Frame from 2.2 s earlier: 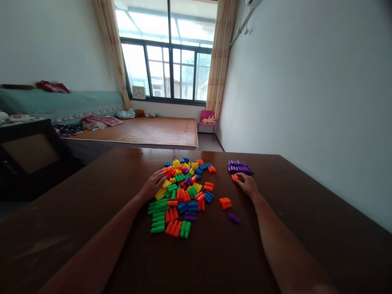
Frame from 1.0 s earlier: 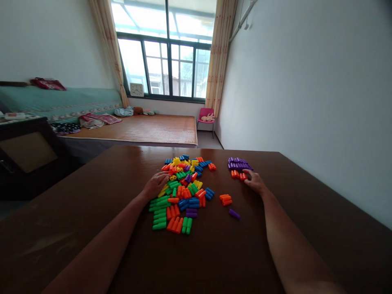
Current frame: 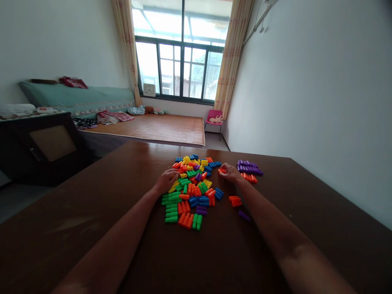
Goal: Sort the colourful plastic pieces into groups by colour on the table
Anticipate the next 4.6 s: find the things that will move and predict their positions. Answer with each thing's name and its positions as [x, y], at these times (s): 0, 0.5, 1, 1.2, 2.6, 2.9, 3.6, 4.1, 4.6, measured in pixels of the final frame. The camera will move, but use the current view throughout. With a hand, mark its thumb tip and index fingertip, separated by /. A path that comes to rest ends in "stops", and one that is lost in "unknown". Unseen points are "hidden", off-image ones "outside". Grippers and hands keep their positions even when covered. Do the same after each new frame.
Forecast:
orange plastic block: [223, 171] [262, 180] [262, 183] [262, 183] hidden hidden hidden hidden hidden
orange plastic block: [197, 191] [197, 191] [197, 191] [195, 191] hidden [260, 178] [263, 182] stops
orange plastic block: hidden hidden hidden hidden [187, 181] [187, 181] [203, 184] [210, 180] [247, 173]
left hand: [178, 175]/[181, 176] [179, 175]/[181, 174] [193, 185]/[196, 182] [198, 196]/[200, 187] [185, 174]/[187, 173] [185, 175]/[188, 174] [200, 191]/[205, 179] [200, 179]/[199, 165] [183, 168]/[180, 163]
right hand: [222, 172]/[223, 168] [258, 182]/[262, 178] [260, 175]/[258, 166] [246, 172]/[241, 164] unknown

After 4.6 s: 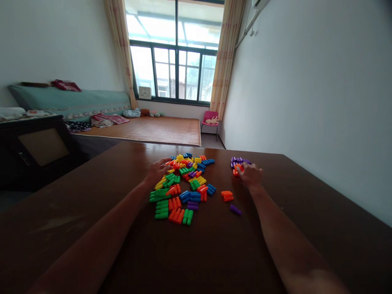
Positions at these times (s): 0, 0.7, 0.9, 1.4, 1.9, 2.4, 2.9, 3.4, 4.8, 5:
orange plastic block: hidden hidden hidden [200, 185] [198, 184] [197, 178] [260, 170] [256, 172] stops
left hand: [174, 165]/[172, 160] [178, 178]/[181, 177] [181, 190]/[187, 189] [181, 186]/[186, 185] [174, 173]/[178, 171] [196, 184]/[193, 178] [185, 173]/[183, 170] [184, 174]/[183, 172] [194, 175]/[189, 179] [197, 182]/[199, 176]
right hand: [239, 168]/[243, 168] [239, 172]/[238, 166] [238, 166]/[237, 160] [203, 186]/[202, 184] [202, 186]/[200, 183] [197, 186]/[200, 180] [256, 166]/[257, 163] [257, 175]/[253, 168] [207, 174]/[205, 168] [199, 177]/[198, 166]

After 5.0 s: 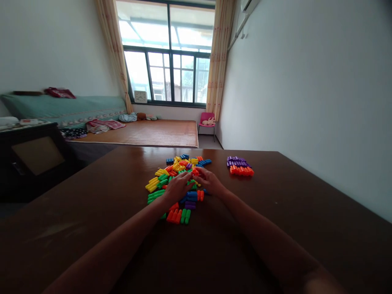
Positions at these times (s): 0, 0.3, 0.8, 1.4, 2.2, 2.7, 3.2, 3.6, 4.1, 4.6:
orange plastic block: [195, 173] [256, 161] [258, 174] [254, 174] stops
orange plastic block: hidden hidden hidden hidden [169, 166] [153, 162] [156, 165] [185, 173] [197, 197] [197, 197]
left hand: [193, 182]/[195, 177] [185, 176]/[189, 171] [177, 173]/[181, 172] [165, 168]/[169, 165] [171, 168]/[175, 165] [159, 164]/[160, 164] [160, 172]/[162, 168] [185, 176]/[185, 170] [188, 181]/[189, 176] [193, 188]/[196, 187]
right hand: [195, 177]/[194, 167] [252, 166]/[252, 158] [258, 177]/[256, 169] [265, 178]/[264, 171] unknown

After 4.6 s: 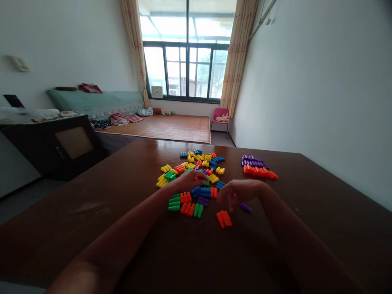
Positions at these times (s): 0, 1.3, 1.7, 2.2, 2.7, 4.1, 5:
orange plastic block: [224, 219] [274, 171] [271, 172] stops
orange plastic block: hidden [196, 178] [196, 178] [196, 179] [203, 174] hidden hidden
orange plastic block: [235, 196] [235, 196] [235, 196] [235, 196] hidden [240, 182] [248, 174]
left hand: [206, 183]/[209, 183] [184, 164]/[184, 162] [178, 163]/[179, 162] [194, 182]/[197, 177] [202, 181]/[201, 175] [191, 169]/[193, 169] [189, 168]/[192, 168]
right hand: [228, 212]/[219, 203] [275, 170]/[279, 173] [275, 170]/[278, 173] [272, 161]/[271, 156] [207, 178]/[205, 169] [242, 186]/[242, 182] [251, 176]/[248, 173]

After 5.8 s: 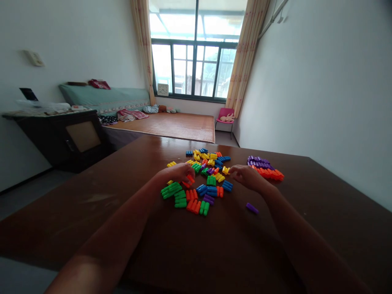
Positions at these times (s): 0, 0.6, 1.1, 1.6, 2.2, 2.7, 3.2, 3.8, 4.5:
orange plastic block: [189, 180] [247, 172] [265, 183] [263, 180] stops
left hand: [191, 182]/[194, 179] [208, 173]/[209, 171] [201, 168]/[203, 167] [188, 166]/[190, 163] [191, 176]/[196, 167] [191, 171]/[190, 169] [201, 188]/[205, 184] [197, 186]/[203, 180] [201, 185]/[201, 180]
right hand: [232, 176]/[229, 175] [249, 171]/[244, 170] [266, 182]/[270, 183] [260, 177]/[266, 178] [238, 179]/[240, 179] [226, 185]/[223, 182] [223, 188]/[220, 182] [227, 183]/[223, 181] [221, 181]/[221, 179]

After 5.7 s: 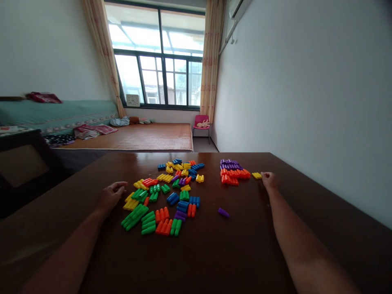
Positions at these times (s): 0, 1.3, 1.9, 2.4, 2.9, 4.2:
yellow plastic block: hidden hidden [184, 169] [192, 175] hidden [264, 172]
left hand: [127, 188]/[128, 185] [129, 190]/[133, 189] [130, 190]/[134, 188] [141, 188]/[146, 187] [141, 188]/[144, 186] [140, 185]/[143, 183]

